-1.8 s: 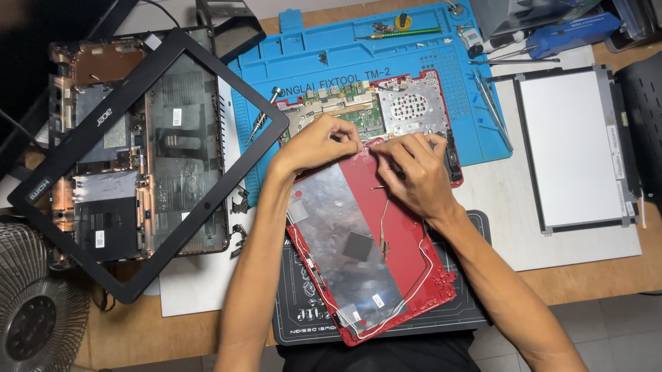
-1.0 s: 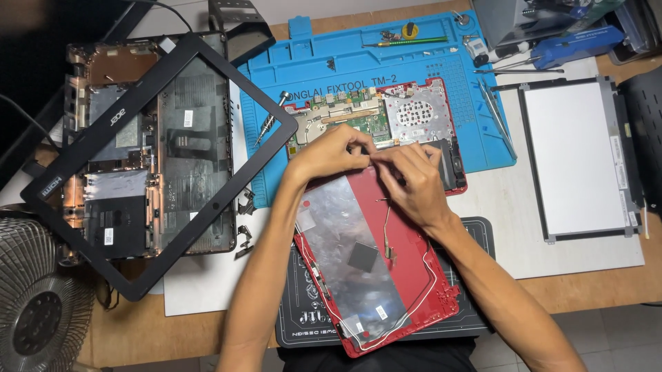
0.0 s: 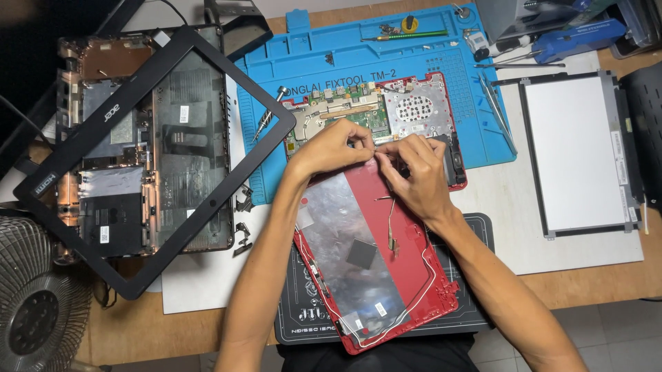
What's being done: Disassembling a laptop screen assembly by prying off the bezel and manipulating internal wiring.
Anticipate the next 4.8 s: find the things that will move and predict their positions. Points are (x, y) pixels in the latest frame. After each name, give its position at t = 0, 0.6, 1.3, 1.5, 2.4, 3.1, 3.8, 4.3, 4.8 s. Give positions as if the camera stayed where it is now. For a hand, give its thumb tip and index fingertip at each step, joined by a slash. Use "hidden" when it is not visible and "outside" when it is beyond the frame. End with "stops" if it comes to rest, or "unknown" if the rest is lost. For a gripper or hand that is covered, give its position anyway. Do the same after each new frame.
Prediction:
red laptop screen back cover: (370, 250) (370, 250) (400, 225) (424, 216) (419, 220) stops
black display cable with connector: (391, 215) (391, 216) (419, 204) hidden hidden hidden (384, 225) (389, 233) (389, 227)
white and black antenna wires: (424, 253) (424, 253) (483, 241) (491, 180) (479, 177) (474, 179) stops
left hand: (374, 158)/(369, 160) (373, 156)/(377, 158) (359, 141)/(367, 134) (350, 148)/(356, 140) (334, 164)/(344, 153) (339, 164)/(346, 161) (342, 166)/(345, 163) stops
right hand: (378, 154)/(379, 152) (379, 154)/(380, 152) (379, 143)/(377, 125) (369, 143)/(363, 129) (356, 172)/(355, 170) (355, 173)/(349, 169) (352, 177)/(348, 164) (354, 190)/(348, 175) (358, 168)/(352, 152)

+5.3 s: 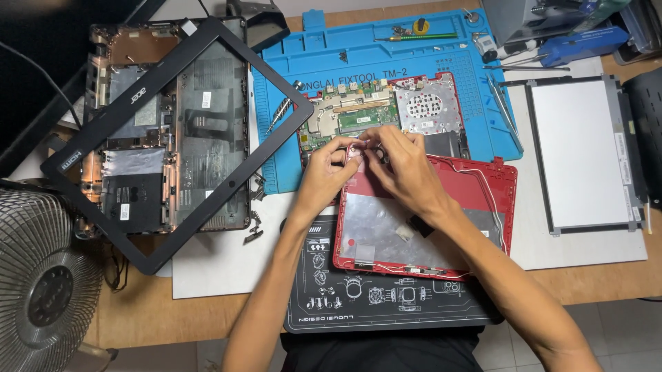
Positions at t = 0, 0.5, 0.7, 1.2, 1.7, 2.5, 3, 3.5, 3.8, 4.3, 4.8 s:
black display cable with connector: (404, 221) (404, 218) (404, 218) (405, 218) (405, 217) (406, 209) (405, 210) (413, 230) (411, 228) (421, 215) (418, 199)
right hand: (369, 154)/(364, 144) (368, 156)/(363, 142) (368, 156)/(361, 144) (367, 157)/(361, 145) (367, 157)/(362, 144) (372, 153)/(370, 140) (371, 159)/(369, 147) (373, 171)/(368, 166) (374, 167)/(368, 160) (373, 160)/(372, 148) (377, 153)/(371, 149)

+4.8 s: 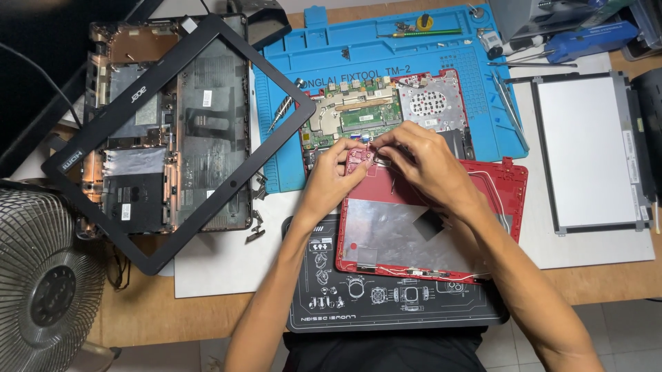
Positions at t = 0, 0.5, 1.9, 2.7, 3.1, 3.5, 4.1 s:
right hand: (380, 151)/(374, 148) (386, 149)/(388, 147) (374, 152)/(379, 151) stops

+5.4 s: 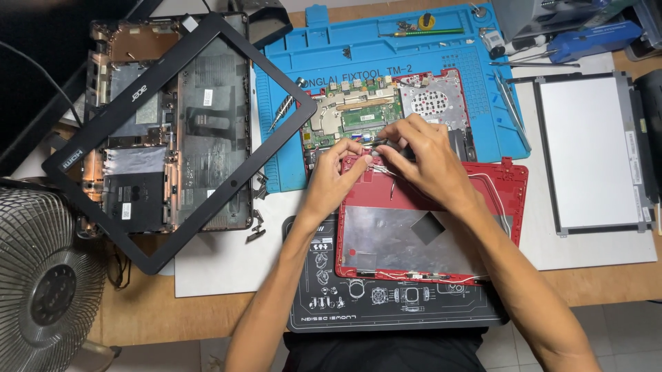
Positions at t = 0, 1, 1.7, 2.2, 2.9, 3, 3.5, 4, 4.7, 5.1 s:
red laptop screen back cover: (431, 218) (417, 212) stops
black display cable with connector: hidden (380, 172) (376, 167) (374, 165) (378, 162) (379, 162) (375, 169) (375, 164) (389, 180) (391, 184)
white and black antenna wires: (486, 176) (465, 166) stops
left hand: (368, 158)/(366, 154) (352, 157)/(343, 150) (352, 179)/(358, 168) (348, 180)/(358, 166) (344, 176)/(355, 164) (343, 175)/(354, 164) (342, 178)/(356, 167) stops
right hand: (380, 151)/(381, 138) (374, 173)/(379, 166) (378, 173)/(380, 169) (385, 171)/(384, 165) (387, 165)/(387, 162) (389, 167)/(389, 162) (381, 180)/(385, 180) (374, 183)/(373, 173) (381, 157)/(369, 146) (384, 155)/(371, 149)

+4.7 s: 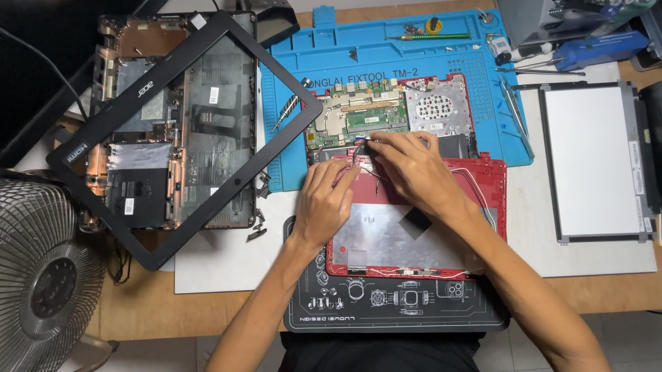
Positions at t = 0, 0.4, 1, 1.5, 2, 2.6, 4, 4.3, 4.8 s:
black display cable with connector: (391, 182) (393, 186) (395, 185) (394, 186) (394, 185) (388, 180) (381, 169) stops
right hand: (383, 159)/(372, 148) (386, 157)/(374, 151) (375, 153)/(372, 146) (374, 152)/(371, 148) (376, 155)/(376, 154) (377, 181)/(385, 176) (376, 158)/(378, 153) (382, 168)/(380, 163) (381, 164)/(381, 160)

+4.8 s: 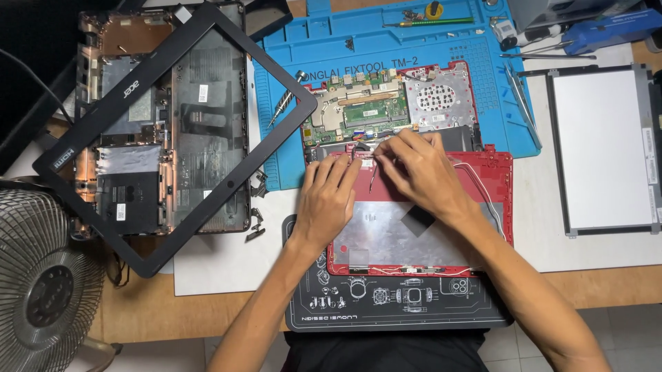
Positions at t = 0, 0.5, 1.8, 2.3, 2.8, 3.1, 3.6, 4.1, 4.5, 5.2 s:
black display cable with connector: (383, 165) (377, 164) (403, 183) (422, 175) (410, 171) (401, 164) (392, 159) (388, 156) stops
white and black antenna wires: (465, 164) (466, 165) (473, 167) (466, 130) (573, 108) (574, 132) stops
left hand: (346, 179)/(360, 162) (349, 180)/(363, 163) (387, 157)/(395, 154) (410, 144)/(414, 122) (371, 170)/(381, 155) (373, 178)/(385, 161) (371, 178)/(384, 161) (360, 170)/(376, 159) (362, 172)/(378, 160) (367, 172)/(380, 159)
right hand: (381, 160)/(381, 155) (390, 172)/(390, 170) (407, 193)/(404, 184) (468, 158)/(466, 148) (512, 159)/(517, 157) (408, 178)/(411, 169) (401, 167)/(408, 164) (401, 163)/(408, 158) (407, 164)/(405, 157) (408, 160)/(407, 158)

